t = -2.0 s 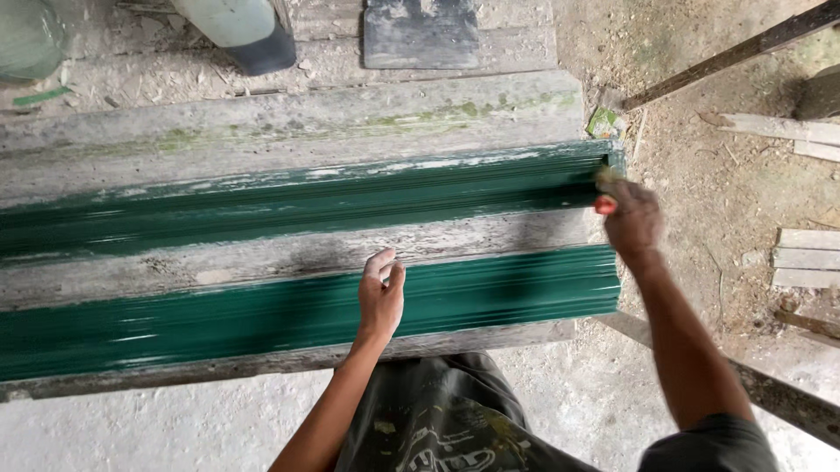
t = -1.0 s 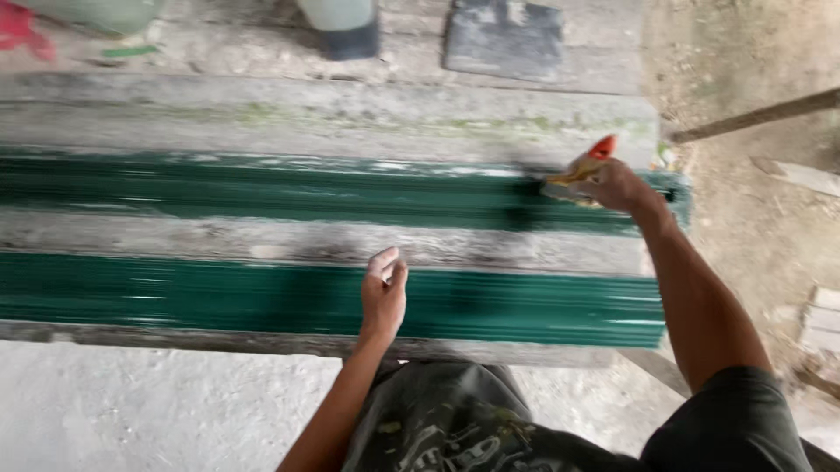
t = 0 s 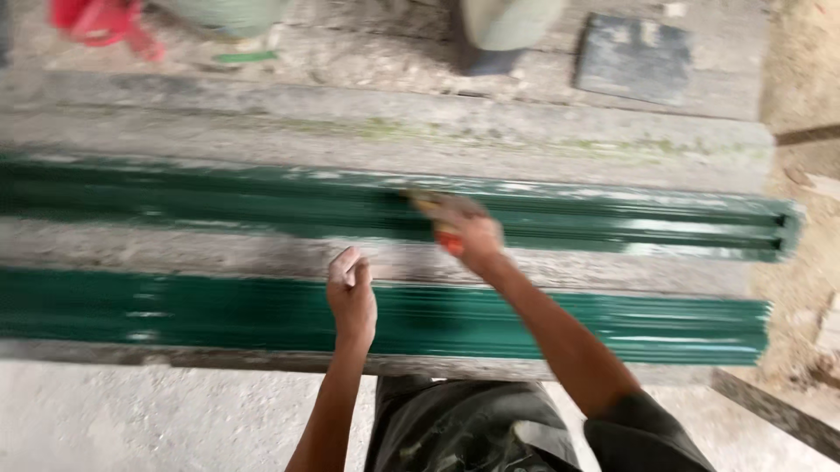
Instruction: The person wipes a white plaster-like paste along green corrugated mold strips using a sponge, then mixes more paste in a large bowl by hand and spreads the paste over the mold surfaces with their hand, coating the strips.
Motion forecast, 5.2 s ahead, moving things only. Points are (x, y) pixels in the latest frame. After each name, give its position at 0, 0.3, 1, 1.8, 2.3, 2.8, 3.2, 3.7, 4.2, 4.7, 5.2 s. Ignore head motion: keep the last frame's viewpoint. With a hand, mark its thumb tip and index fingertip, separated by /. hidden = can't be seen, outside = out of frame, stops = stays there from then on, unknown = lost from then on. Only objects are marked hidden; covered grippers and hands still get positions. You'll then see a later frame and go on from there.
wide paintbrush with orange-tipped handle: (434, 218) (677, 244) (707, 221) (751, 239) (708, 240) (609, 221) (685, 204) (455, 156) (220, 137) (31, 168) (512, 214)
left hand: (363, 264)/(356, 252) (485, 251)/(473, 236) (563, 270)/(549, 252) (554, 276)/(538, 261) (559, 275)/(544, 260) (517, 282)/(505, 267) (491, 284)/(477, 270) (314, 296)/(308, 281) (133, 303)/(136, 286) (37, 273)/(44, 260) (142, 253)/(154, 236)
right hand: (449, 244)/(434, 211) (674, 255)/(676, 237) (696, 228)/(710, 223) (743, 245)/(726, 241) (701, 247)/(687, 243) (621, 228)/(608, 218) (679, 215)/(678, 203) (445, 167)/(439, 150) (207, 149)/(208, 129) (43, 173)/(10, 155) (494, 210)/(515, 235)

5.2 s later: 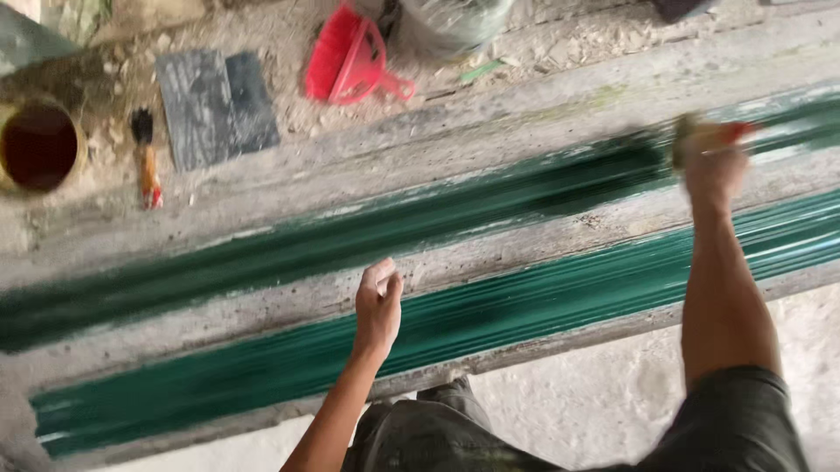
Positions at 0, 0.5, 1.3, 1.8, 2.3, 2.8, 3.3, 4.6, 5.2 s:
wide paintbrush with orange-tipped handle: (705, 138) (505, 211) (44, 302) (47, 277) (409, 197) (195, 219) (48, 248) (43, 254) (112, 227)
left hand: (397, 274)/(390, 261) (332, 279)/(326, 268) (54, 365)/(52, 355) (53, 380)/(56, 368) (137, 362)/(137, 351) (115, 386)/(119, 376) (67, 444)/(70, 436) (53, 461)/(60, 451) (72, 442)/(79, 430)
right hand: (682, 141)/(711, 157) (515, 204)/(531, 209) (24, 296)/(49, 289) (19, 286)/(42, 273) (412, 211)/(409, 181) (186, 230)/(205, 216) (56, 254)/(53, 251) (39, 264)/(36, 253) (114, 239)/(118, 232)

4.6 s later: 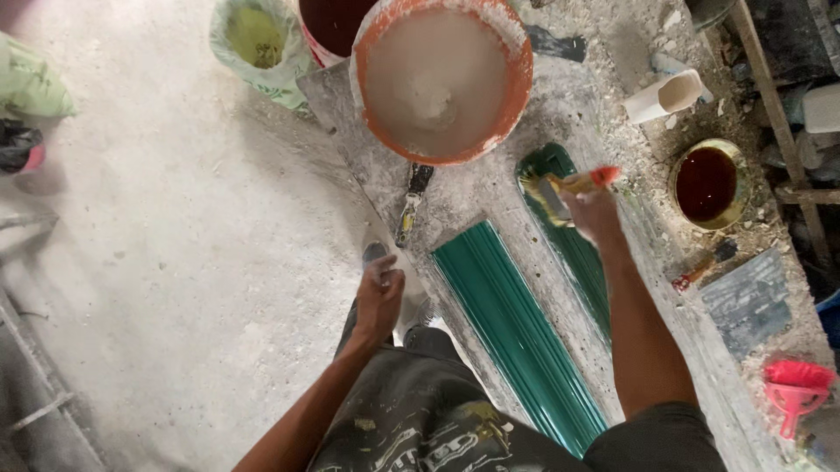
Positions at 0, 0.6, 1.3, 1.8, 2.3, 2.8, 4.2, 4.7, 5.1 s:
wide paintbrush with orange-tipped handle: (564, 191) (595, 238) (575, 262) (561, 284) outside (570, 246) outside outside outside
left hand: (401, 272)/(393, 257) (420, 279)/(413, 263) (424, 282)/(418, 266) (406, 295)/(399, 279) (447, 324)/(441, 303) (421, 305)/(419, 286) (516, 378)/(508, 354) (544, 398)/(540, 375) (598, 462)/(595, 439)
right hand: (553, 188)/(559, 180) (584, 239)/(586, 237) (562, 260)/(567, 251) (542, 300)/(551, 272) (665, 460)/(675, 461) (534, 237)/(541, 222) outside (663, 465)/(653, 464) outside

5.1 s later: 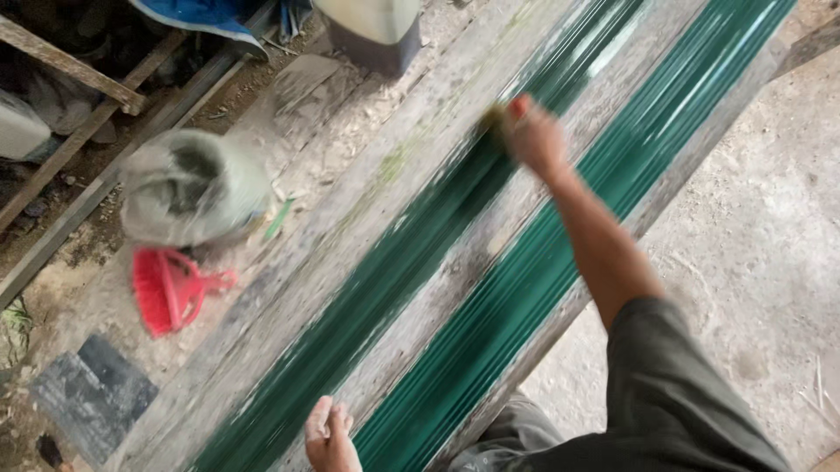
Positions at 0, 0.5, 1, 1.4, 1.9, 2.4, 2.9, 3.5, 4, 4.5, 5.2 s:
wide paintbrush with orange-tipped handle: (507, 115) (415, 244) outside outside outside outside outside stops
left hand: (335, 405)/(322, 396) (352, 364)/(341, 360) unknown
right hand: (500, 111)/(513, 111) (396, 274)/(402, 250) outside/(286, 460) outside outside outside outside outside outside outside outside

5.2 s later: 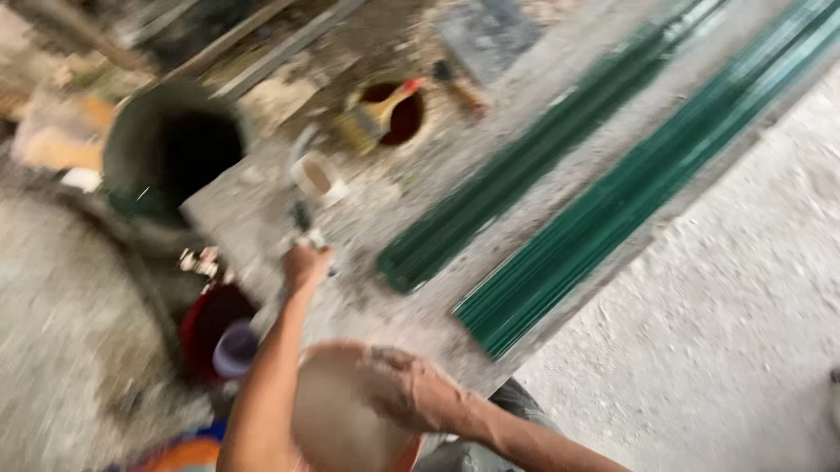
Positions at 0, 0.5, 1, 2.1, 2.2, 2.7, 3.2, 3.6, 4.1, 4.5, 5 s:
putty knife with black and yellow handle: (306, 227) (291, 231) (275, 235) stops
left hand: (333, 240)/(313, 250) (369, 231)/(345, 238) (318, 329)/(303, 321) (319, 404)/(270, 389) (318, 402)/(271, 385) (311, 409)/(275, 385) (307, 406)/(271, 385) (287, 395)/(248, 384) (285, 422)/(244, 436) (295, 413)/(256, 431) (293, 412)/(254, 430)

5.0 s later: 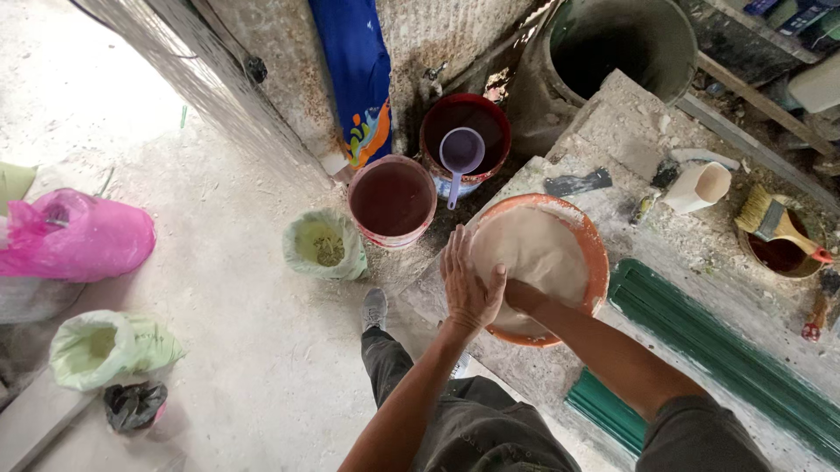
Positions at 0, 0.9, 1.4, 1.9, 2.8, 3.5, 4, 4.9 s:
left hand: (502, 266)/(464, 230) (504, 267)/(470, 226) (503, 267)/(469, 227) (500, 269)/(467, 228) (506, 274)/(473, 230) (513, 275)/(493, 215) (515, 278)/(496, 221) (507, 281)/(493, 229)
right hand: (486, 302)/(487, 298) (498, 299)/(496, 294) (536, 300)/(535, 284) (469, 287)/(465, 268) (462, 275)/(462, 258) (491, 286)/(496, 270) (458, 311)/(459, 292) (462, 318)/(465, 300)

